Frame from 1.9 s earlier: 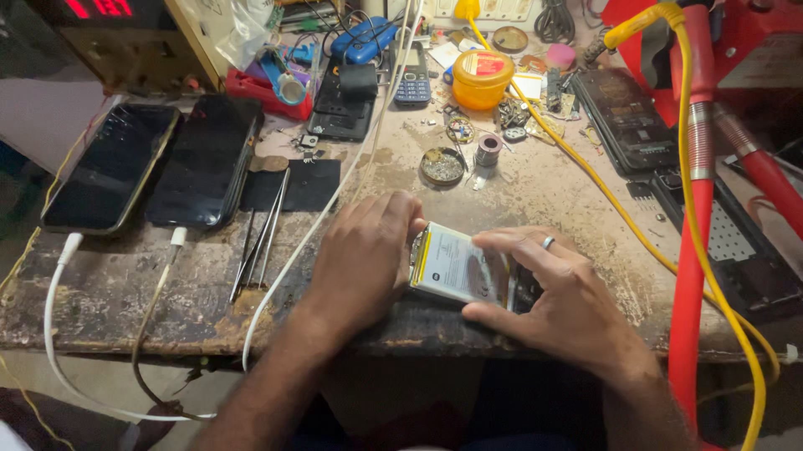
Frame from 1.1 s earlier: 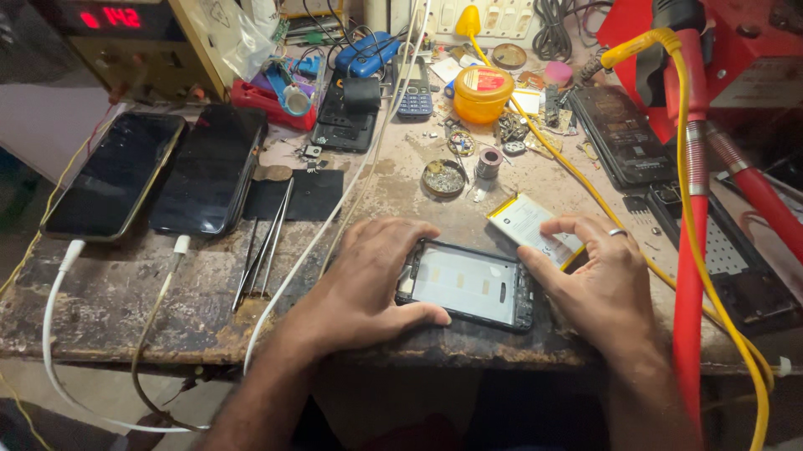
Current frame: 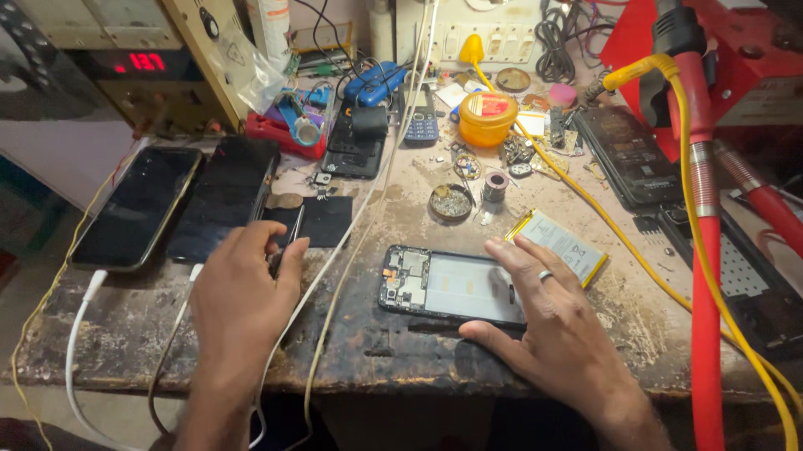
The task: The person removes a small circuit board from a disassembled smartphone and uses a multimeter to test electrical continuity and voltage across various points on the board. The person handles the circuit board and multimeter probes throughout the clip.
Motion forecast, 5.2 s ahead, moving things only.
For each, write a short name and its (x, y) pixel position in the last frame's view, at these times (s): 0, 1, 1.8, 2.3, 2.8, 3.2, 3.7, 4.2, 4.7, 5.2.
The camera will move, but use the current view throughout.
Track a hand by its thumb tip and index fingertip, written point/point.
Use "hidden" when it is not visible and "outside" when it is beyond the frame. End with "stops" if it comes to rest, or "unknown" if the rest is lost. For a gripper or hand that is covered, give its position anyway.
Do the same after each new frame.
opened smartphone chassis: (458, 286) (475, 287) (482, 288) (483, 280) (505, 258) (492, 274) (514, 258) stops
small circuit board: (405, 278) (423, 266) (432, 263) (397, 259) (432, 272) (448, 269) (448, 265) (470, 275) (487, 282) (486, 279)
left hand: (303, 240)/(278, 229) (426, 286)/(408, 252) (426, 290)/(406, 217) (381, 266)/(394, 227) (420, 271)/(430, 247) (442, 274)/(436, 256) (440, 277)/(428, 228) (470, 299)/(466, 265) (450, 280)/(461, 267) (454, 295)/(466, 265)
right hand: (464, 328)/(495, 240) (469, 331)/(493, 270) (475, 330)/(502, 278) (477, 319)/(509, 263) (492, 294)/(508, 262) (479, 295)/(490, 263) (480, 309)/(491, 265) (470, 302)/(478, 269) (481, 308)/(502, 240) (478, 308)/(503, 246)

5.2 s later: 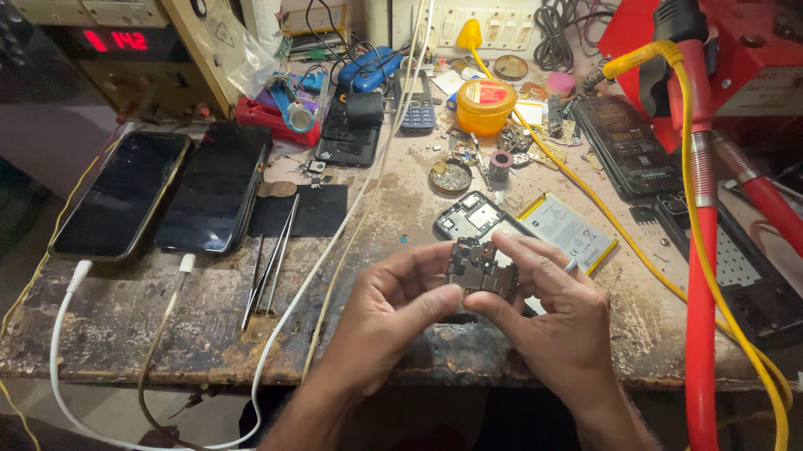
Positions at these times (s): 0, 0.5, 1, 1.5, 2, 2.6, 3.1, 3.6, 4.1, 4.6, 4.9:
small circuit board: (482, 271) (464, 275) (464, 276) (473, 276) (474, 277) (465, 271) (464, 266) (459, 260) (463, 253) (477, 249) (470, 250)
left hand: (449, 287)/(461, 256) (447, 283)/(458, 253) (472, 311)/(466, 254) (469, 308)/(475, 254) (469, 304)/(473, 256) (459, 292)/(462, 252) (448, 284)/(451, 246) (432, 275)/(433, 224) (442, 277)/(429, 231) (440, 262)/(441, 240) (442, 273)/(445, 252)
right hand: (473, 300)/(498, 237) (467, 268)/(476, 238) (475, 266)/(483, 244) (483, 265)/(492, 250) (485, 268)/(491, 252) (480, 257)/(482, 247) (482, 258)/(485, 247) (513, 270)/(516, 262) (469, 290)/(486, 229) (486, 273)/(501, 220) (494, 262)/(501, 232)

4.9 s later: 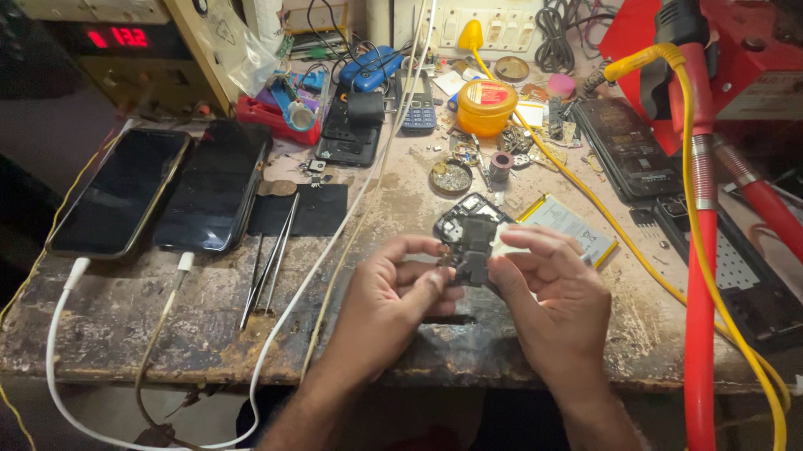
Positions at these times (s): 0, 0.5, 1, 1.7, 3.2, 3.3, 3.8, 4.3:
small circuit board: (472, 251) (444, 242) (460, 260) (461, 258) (476, 277) (473, 266) (461, 266) (471, 270)
left hand: (443, 273)/(446, 252) (455, 287)/(451, 247) (460, 297)/(466, 270) (463, 293)/(471, 275) (446, 259)/(435, 234) (451, 247)/(444, 222) (468, 278)/(456, 233) (475, 291)/(479, 247)
right hand: (496, 263)/(503, 233) (477, 277)/(483, 260) (475, 281)/(484, 264) (481, 283)/(488, 269) (510, 259)/(507, 225) (507, 260)/(500, 234) (490, 263)/(502, 248) (490, 268)/(499, 254)

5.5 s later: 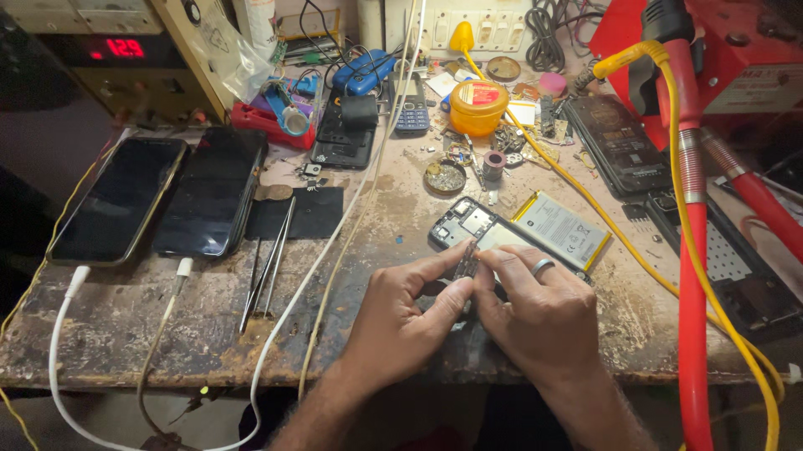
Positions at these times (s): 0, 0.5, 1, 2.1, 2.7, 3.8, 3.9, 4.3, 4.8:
small circuit board: (465, 271) (462, 274) (457, 271) (441, 270) (442, 276) (436, 258) (437, 258) (440, 258) (423, 254)
small metal shield with yellow lining: hidden hidden hidden hidden hidden (454, 263) (457, 262) (460, 262) (437, 262)
tiny black camera module: hidden (486, 263) (524, 256) hidden hidden hidden hidden hidden (530, 261)
left hand: (465, 286)/(465, 244) (445, 272)/(460, 244) (436, 260)/(447, 235) (431, 298)/(427, 243) (420, 275)/(422, 243) (415, 263)/(408, 245) (419, 267)/(408, 230) (421, 271)/(418, 227) (418, 265)/(409, 222)
right hand: (484, 267)/(487, 254) (489, 264)/(497, 259) (533, 263)/(544, 259) (468, 294)/(480, 251) (466, 299)/(458, 246) (459, 292)/(467, 246) (466, 290)/(473, 243) (471, 286)/(476, 237) (458, 292)/(457, 268)

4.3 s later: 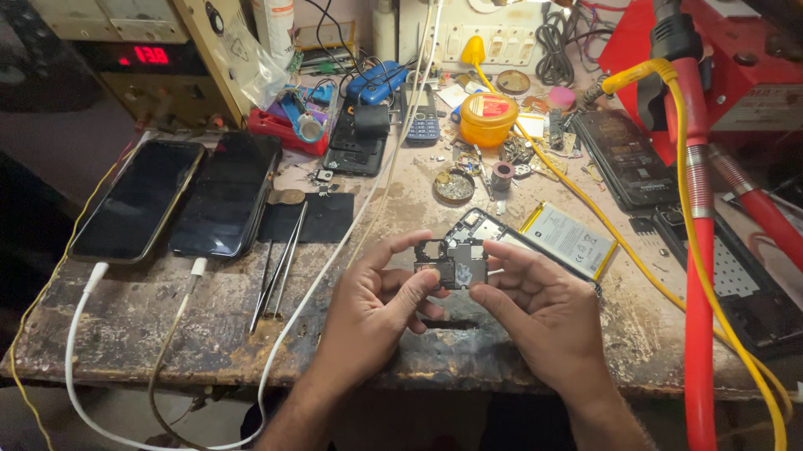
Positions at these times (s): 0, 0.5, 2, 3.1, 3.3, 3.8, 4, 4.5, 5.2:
small circuit board: (450, 266) (434, 261) (456, 274) (457, 274) (459, 274) (451, 270) (446, 266) (454, 269) (443, 258)
small metal shield with yellow lining: (469, 269) (448, 269) hidden hidden hidden hidden hidden hidden (495, 254)
left hand: (432, 277)/(429, 235) (429, 271)/(421, 229) (459, 267)/(442, 236) (461, 280)/(439, 232) (463, 280)/(437, 231) (453, 272)/(435, 230) (445, 260)/(433, 230) (465, 284)/(441, 224) (457, 285)/(440, 220)
right hand: (479, 294)/(486, 246) (467, 299)/(466, 276) (480, 310)/(492, 288) (471, 305)/(481, 278) (471, 298)/(487, 271) (473, 298)/(481, 276) (471, 298)/(481, 283) (475, 304)/(494, 283) (524, 255)/(516, 245)

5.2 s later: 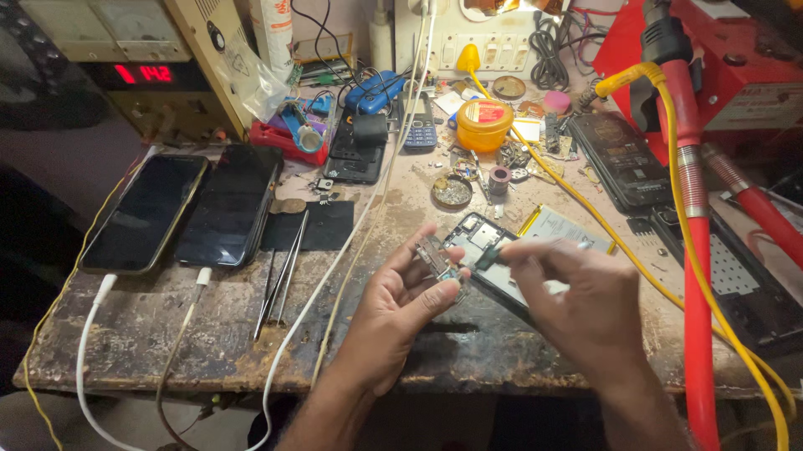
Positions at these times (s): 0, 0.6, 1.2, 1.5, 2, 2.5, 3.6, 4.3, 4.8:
small circuit board: (438, 262) (447, 281) (446, 284) (447, 288) (448, 282) (443, 290) (443, 298) stops
small metal shield with yellow lining: (489, 257) (502, 254) (516, 252) (516, 252) (516, 252) hidden (519, 257) (509, 258) (506, 262)
left hand: (451, 288)/(435, 225) (465, 313)/(436, 240) (440, 316)/(431, 251) (444, 323)/(432, 257) (445, 314)/(434, 246) (443, 321)/(424, 261) (443, 329)/(422, 269) stops
right hand: (517, 257)/(510, 247) (477, 331)/(497, 243) (475, 317)/(484, 291) (474, 322)/(474, 292) (473, 315)/(506, 275) (473, 320)/(484, 263) (509, 272)/(539, 254) (522, 261)/(528, 244) (524, 249)/(530, 235)

